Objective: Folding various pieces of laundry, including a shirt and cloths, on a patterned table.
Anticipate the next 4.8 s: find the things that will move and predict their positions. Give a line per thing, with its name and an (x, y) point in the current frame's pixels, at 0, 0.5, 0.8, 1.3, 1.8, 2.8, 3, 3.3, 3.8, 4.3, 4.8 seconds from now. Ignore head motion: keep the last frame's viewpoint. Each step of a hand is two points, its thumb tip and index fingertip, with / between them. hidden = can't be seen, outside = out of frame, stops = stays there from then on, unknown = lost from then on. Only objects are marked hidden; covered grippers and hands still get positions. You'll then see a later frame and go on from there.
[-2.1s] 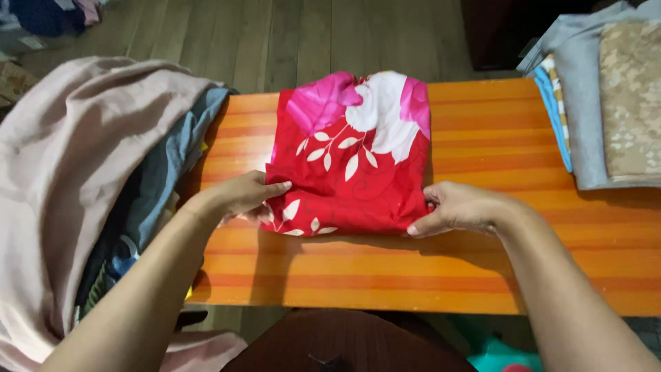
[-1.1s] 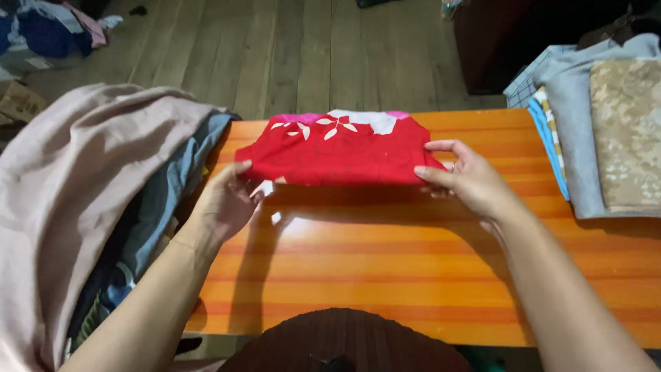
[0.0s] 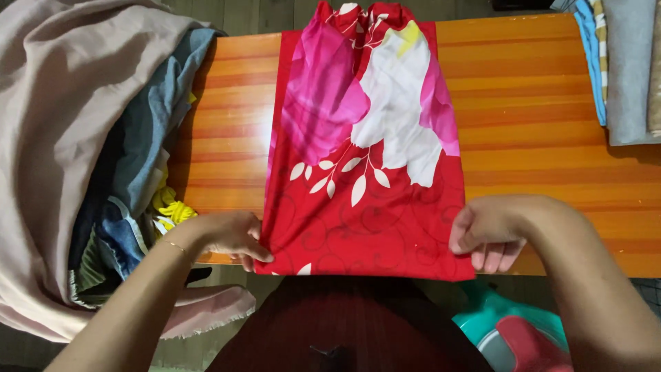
red and pink floral cloth: (362, 155) (361, 152) (362, 157) (369, 164) (370, 161) (363, 116) (363, 116) (365, 116) (362, 123) (364, 104) (382, 187)
left hand: (269, 258)/(260, 256) (307, 129)/(284, 102) (306, 140)/(290, 126) (309, 195)/(298, 168) (327, 134)/(331, 119) (330, 115)/(310, 76) (333, 133)/(314, 87) (342, 208)/(341, 132) (337, 232)/(342, 162) (299, 177)/(312, 150) (300, 264)/(313, 265)
right hand: (456, 245)/(458, 250) (419, 108)/(463, 69) (425, 118)/(438, 107) (437, 184)/(455, 171) (426, 123)/(431, 118) (390, 123)/(411, 82) (388, 132)/(411, 92) (361, 207)/(364, 146) (363, 236)/(350, 181) (430, 172)/(403, 145) (474, 256)/(458, 262)

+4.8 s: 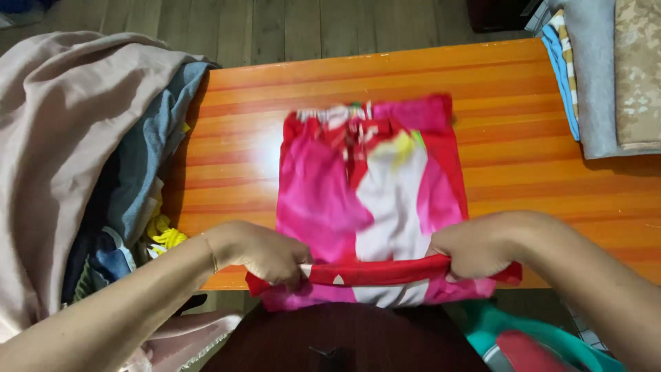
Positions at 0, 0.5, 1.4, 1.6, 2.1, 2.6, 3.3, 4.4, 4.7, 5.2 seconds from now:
red and pink floral cloth: (370, 202) (366, 177) (369, 164) (376, 169) (373, 170) (376, 165) (372, 149) (363, 152) (360, 155) (355, 177)
left hand: (294, 280)/(307, 281) (283, 127)/(287, 131) (355, 165)/(356, 135) (362, 172)/(343, 109) (356, 164)/(341, 113) (297, 137)/(292, 140) (287, 98)/(288, 105) (347, 142)/(335, 102) (330, 130)/(315, 96) (305, 153)/(301, 132)
right hand: (463, 265)/(449, 272) (448, 116)/(453, 108) (364, 148)/(361, 130) (356, 157)/(360, 119) (392, 141)/(407, 116) (467, 133)/(467, 135) (466, 77)/(463, 78) (367, 130)/(379, 93) (389, 123)/(407, 90) (407, 139)/(410, 126)

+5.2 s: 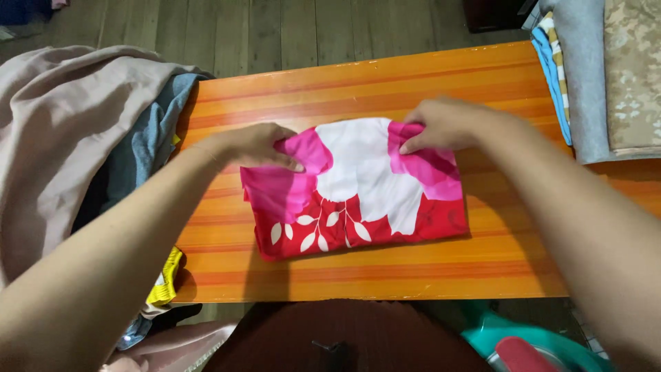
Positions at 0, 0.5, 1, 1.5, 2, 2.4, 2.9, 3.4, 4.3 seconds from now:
red and pink floral cloth: (353, 188) (359, 66) (362, 132) (362, 147) (359, 149) (358, 148) (357, 152) (356, 150) (397, 136)
left hand: (303, 166)/(299, 144) (273, 107)/(275, 91) (296, 193)/(298, 181) (279, 111)/(265, 109) (263, 108)/(262, 119) (286, 103)/(273, 85) (321, 142)/(308, 111) (285, 148)/(242, 130) (373, 96)/(365, 80)
right hand: (404, 149)/(406, 136) (473, 94)/(456, 77) (432, 187)/(442, 170) (444, 95)/(453, 97) (459, 80)/(458, 95) (428, 79)/(440, 61) (355, 129)/(375, 95) (401, 120)/(426, 93) (421, 91)/(379, 96)

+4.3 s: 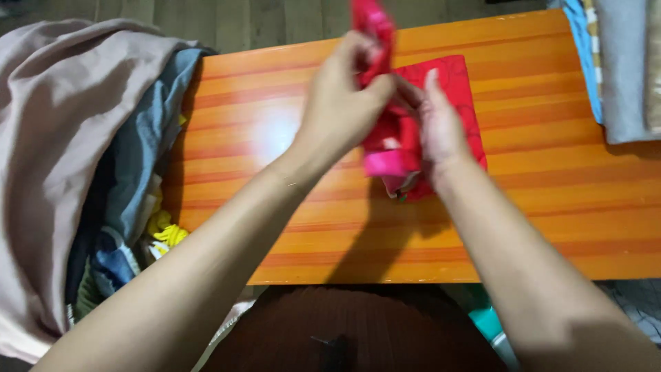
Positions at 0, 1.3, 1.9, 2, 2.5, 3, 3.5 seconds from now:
red and pink floral cloth: (408, 124) (433, 132) (422, 137) (423, 139) (419, 140) (455, 129) (547, 61)
left hand: (383, 80)/(375, 63) (414, 139)/(406, 88) (380, 103)/(362, 70) (380, 107)/(361, 73) (409, 152)/(380, 131) (447, 143)/(424, 119) (528, 74)/(514, 59)
right hand: (435, 74)/(388, 79) (375, 137)/(392, 93) (443, 114)/(460, 75) (449, 116)/(468, 79) (455, 140)/(477, 118) (488, 127)/(469, 130) (601, 95)/(546, 84)

